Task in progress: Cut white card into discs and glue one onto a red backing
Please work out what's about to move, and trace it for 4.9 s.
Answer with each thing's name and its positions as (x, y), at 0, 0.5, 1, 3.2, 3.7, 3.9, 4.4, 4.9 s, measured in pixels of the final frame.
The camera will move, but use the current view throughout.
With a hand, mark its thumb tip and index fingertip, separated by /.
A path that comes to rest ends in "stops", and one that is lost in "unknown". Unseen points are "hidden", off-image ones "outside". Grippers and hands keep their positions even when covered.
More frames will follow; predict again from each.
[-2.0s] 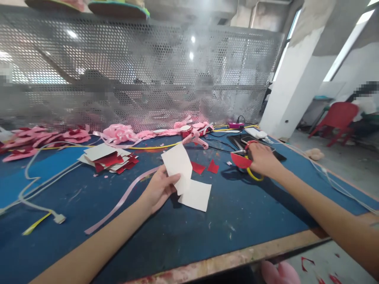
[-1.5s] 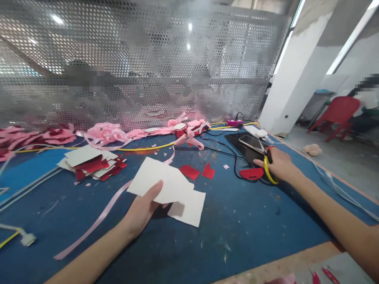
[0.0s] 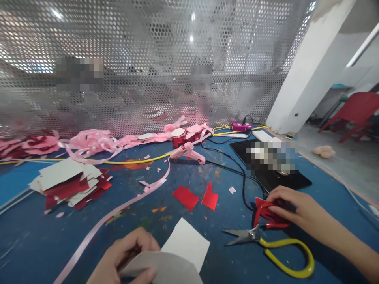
scissors with yellow and red handles: (269, 239) (269, 239) (269, 239) (253, 232) (252, 230) (252, 232) (250, 236) (256, 240)
large white card with red back: hidden (187, 243) (181, 208) (210, 185) (208, 187) (208, 187) (207, 190) (214, 206)
rounded red card scrap: (268, 210) (275, 208) (273, 192) hidden hidden hidden hidden hidden
right hand: (269, 209)/(267, 208) (270, 208)/(265, 208) (267, 186)/(271, 191) (229, 233)/(222, 216) (230, 231)/(222, 215) unknown

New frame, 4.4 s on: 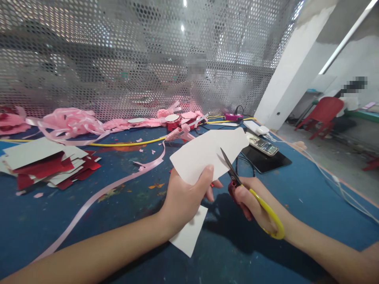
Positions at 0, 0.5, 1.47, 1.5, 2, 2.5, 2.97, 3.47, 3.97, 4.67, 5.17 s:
scissors with yellow and red handles: (245, 190) (251, 193) (256, 193) (256, 193) (256, 191) (253, 190) (250, 189) (249, 189) (258, 180) (251, 179) (257, 179)
large white card with red back: (207, 155) (215, 167) (220, 178) (219, 178) (219, 178) (217, 179) (216, 179) (216, 179) (217, 181) (184, 177) (182, 171)
square white card with red back: (190, 234) (190, 234) (190, 234) (190, 234) (190, 234) (190, 234) (190, 234) (190, 234) (190, 234) (190, 234) (182, 234)
left hand: (213, 166)/(214, 185) (224, 179)/(228, 200) (232, 191)/(238, 203) (232, 191)/(238, 203) (231, 190)/(235, 205) (229, 191)/(233, 212) (228, 189)/(229, 199) (227, 187)/(227, 198) (223, 180)/(224, 197) (187, 177)/(179, 158) (186, 246)/(194, 213)
right hand: (231, 189)/(241, 205) (240, 188)/(234, 209) (247, 185)/(236, 211) (247, 185)/(237, 211) (239, 183)/(244, 218) unknown

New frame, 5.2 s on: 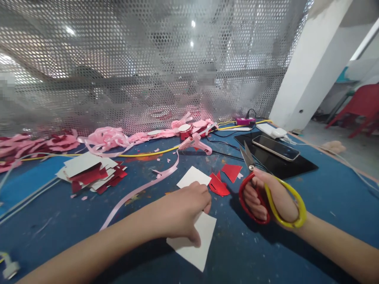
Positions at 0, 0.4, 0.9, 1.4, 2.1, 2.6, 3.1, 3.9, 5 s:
scissors with yellow and red handles: (263, 187) (268, 175) (267, 165) (280, 178) stops
large white card with red back: (194, 178) (194, 178) (190, 172) (158, 170) (158, 170) (158, 170) (158, 170) (158, 170) (160, 174)
square white card with red back: (195, 239) (184, 194) (172, 177) (149, 175) (149, 175) (149, 175) (149, 175) (149, 175) (148, 183)
rounded red card scrap: (219, 187) (219, 187) (219, 187) (219, 187) (216, 189) (213, 203) (213, 201) (218, 187) hidden
rectangular red card scrap: (192, 181) (192, 181) (192, 181) (198, 188) (185, 172) (200, 186) (197, 180) (201, 174) hidden
pointed red card scrap: (215, 181) (215, 181) (215, 181) (215, 181) (214, 186) (211, 199) (211, 198) (214, 186) hidden
tapered red card scrap: (232, 172) (232, 172) (232, 172) (232, 172) (219, 182) (214, 196) (215, 194) (222, 187) hidden
left hand: (200, 251)/(206, 219) (192, 183)/(189, 176) (178, 167)/(180, 157) (199, 188)/(204, 179) (194, 173)/(187, 177) (205, 181)/(207, 180) (198, 179)/(202, 174) (204, 176)/(204, 172) (159, 176)/(156, 169)
right hand: (251, 171)/(256, 198) (248, 169)/(264, 183) (254, 166)/(253, 159) (231, 176)/(228, 163) (225, 201)/(216, 180) (215, 212)/(217, 191) (218, 212)/(211, 186) (217, 194)/(221, 183) (198, 185)/(199, 182)

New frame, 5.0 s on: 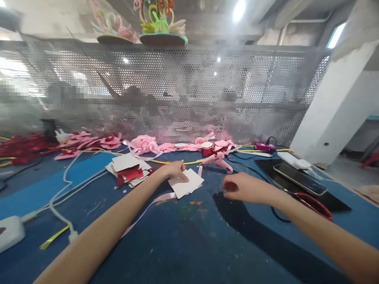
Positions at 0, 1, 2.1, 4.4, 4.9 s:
large white card with red back: (191, 179) (267, 260) (267, 260) (267, 260) (250, 227)
square white card with red back: (183, 185) hidden outside outside (276, 187)
left hand: (188, 181)/(184, 175) (191, 189)/(194, 183) unknown
right hand: (227, 196)/(226, 193) (247, 208)/(239, 202) (272, 182)/(267, 176) (260, 159)/(263, 161) (275, 184)/(274, 189)

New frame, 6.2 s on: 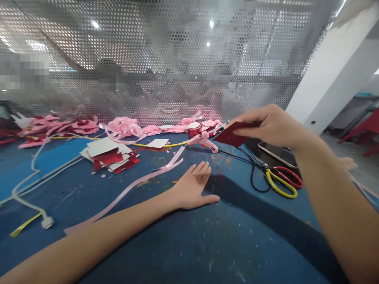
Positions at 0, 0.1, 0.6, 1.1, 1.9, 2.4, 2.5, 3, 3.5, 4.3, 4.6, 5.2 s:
scissors with yellow and red handles: (278, 177) (278, 177) (278, 177) (278, 177) (278, 177) (278, 177) (277, 176) (265, 167) (277, 179) (252, 192) (241, 182) (244, 184)
square white card with red back: (235, 134) (235, 133) (314, 140) (303, 122) (264, 166) (245, 168) (242, 164) (223, 196) (223, 190) (210, 163) (209, 162) (212, 164)
left hand: (220, 201)/(212, 170) (235, 226)/(227, 186) (263, 240)/(249, 194) (212, 220)/(193, 186) (294, 276)/(250, 212) unknown
right hand: (236, 132)/(228, 131) (234, 131)/(226, 131) (313, 134)/(306, 131) (301, 124)/(289, 117) (266, 165)/(256, 164) (254, 169)/(240, 166) (254, 172)/(235, 165) (259, 168)/(256, 162) (283, 183)/(281, 180) (233, 186)/(244, 181) (221, 177)/(234, 176) (223, 181)/(242, 181)

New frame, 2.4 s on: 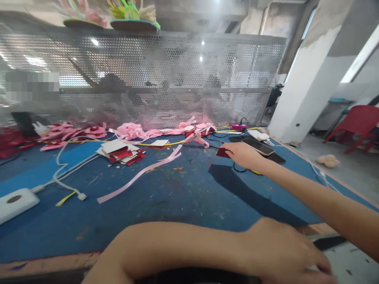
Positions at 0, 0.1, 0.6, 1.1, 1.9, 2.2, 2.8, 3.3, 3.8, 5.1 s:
scissors with yellow and red handles: (255, 170) (253, 168) (243, 156) (256, 166) (234, 174) (225, 167) (227, 168) (229, 168) (230, 168) (233, 169)
square white card with red back: (224, 152) (221, 149) (208, 172) (210, 170) (199, 150) stops
left hand: outside/(327, 276) (309, 258)/(297, 240) (167, 161)/(169, 164) (208, 178)/(207, 163) (200, 152)/(200, 148) (200, 151)/(202, 149) (204, 153)/(206, 152) (203, 154)/(204, 151) (203, 154)/(205, 155) (199, 149)/(200, 153)
right hand: (229, 151)/(221, 152) (229, 153)/(217, 151) (237, 154)/(235, 151) (256, 166)/(255, 164) (216, 166)/(225, 163) (207, 160)/(218, 160) (208, 161)/(223, 162) (212, 160)/(225, 164) (211, 158)/(221, 166) (214, 162)/(229, 168)

